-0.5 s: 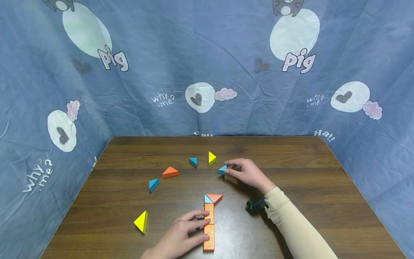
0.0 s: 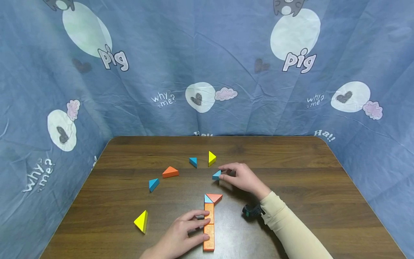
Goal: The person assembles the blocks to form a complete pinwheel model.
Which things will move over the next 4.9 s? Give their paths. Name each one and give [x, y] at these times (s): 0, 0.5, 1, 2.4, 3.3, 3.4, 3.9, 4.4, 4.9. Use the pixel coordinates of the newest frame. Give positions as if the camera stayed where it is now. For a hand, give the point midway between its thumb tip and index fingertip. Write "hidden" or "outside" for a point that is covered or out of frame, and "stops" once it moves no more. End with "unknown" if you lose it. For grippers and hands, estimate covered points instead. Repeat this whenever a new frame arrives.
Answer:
small blue triangle block: [217, 175] [212, 181] [209, 188] stops
right hand: [213, 172] [207, 178] [204, 184] [204, 184] [205, 185] [205, 185] [204, 186] [205, 184] [206, 181]

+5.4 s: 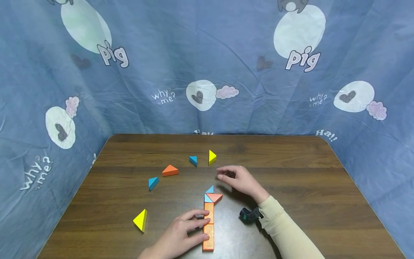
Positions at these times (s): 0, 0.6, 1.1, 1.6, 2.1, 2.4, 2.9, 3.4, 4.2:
yellow triangle block: [212, 157] [212, 157] [212, 157] [212, 157] [211, 158] [212, 159] [210, 161] [208, 169] [205, 180]
right hand: [211, 173] [214, 156] [208, 154] [206, 155] [206, 155] [207, 156] [205, 158] [204, 165] [200, 175]

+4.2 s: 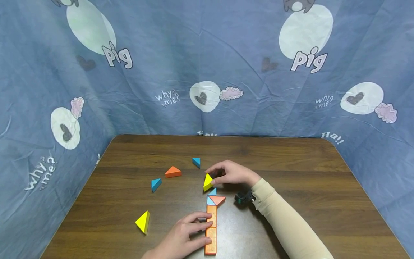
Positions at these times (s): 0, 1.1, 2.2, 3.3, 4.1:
right hand: [203, 177] [201, 177] [202, 180] [209, 175] [211, 221]

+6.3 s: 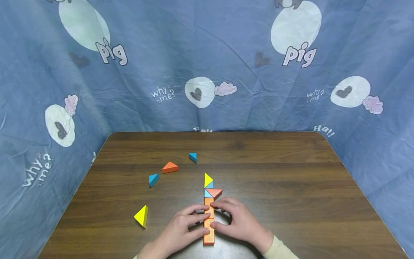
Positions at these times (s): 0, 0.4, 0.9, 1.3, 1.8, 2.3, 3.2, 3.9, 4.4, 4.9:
small blue triangle block: [193, 157] [193, 157] [193, 157] [193, 157] [193, 157] [193, 158] [195, 157] [195, 158] [195, 165] [197, 173]
left hand: [204, 221] [204, 221] [199, 213] [187, 172] [185, 152] [186, 154] [187, 159] [187, 159] [188, 168] [189, 174]

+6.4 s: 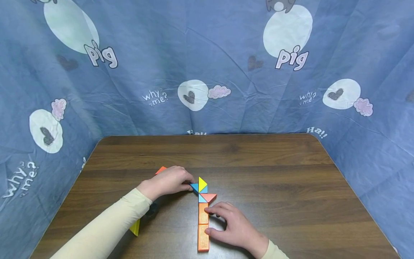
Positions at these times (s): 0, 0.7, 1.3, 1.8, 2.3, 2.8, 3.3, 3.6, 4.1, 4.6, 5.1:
left hand: [187, 188] [187, 189] [178, 172] [157, 164] [152, 165] [153, 167] [155, 169] [156, 169] [156, 173] stops

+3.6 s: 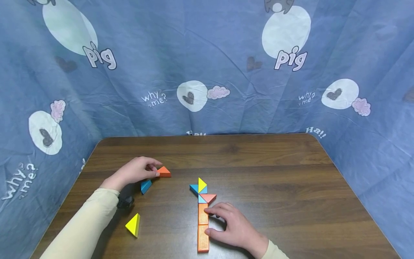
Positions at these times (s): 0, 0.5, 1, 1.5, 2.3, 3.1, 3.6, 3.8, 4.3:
orange triangle block: [164, 172] [164, 171] [163, 169] [163, 169] [173, 180] [182, 187] [184, 190] [186, 191] [188, 191]
left hand: [155, 170] [156, 173] [155, 171] [154, 173] [164, 183] [173, 190] [176, 193] stops

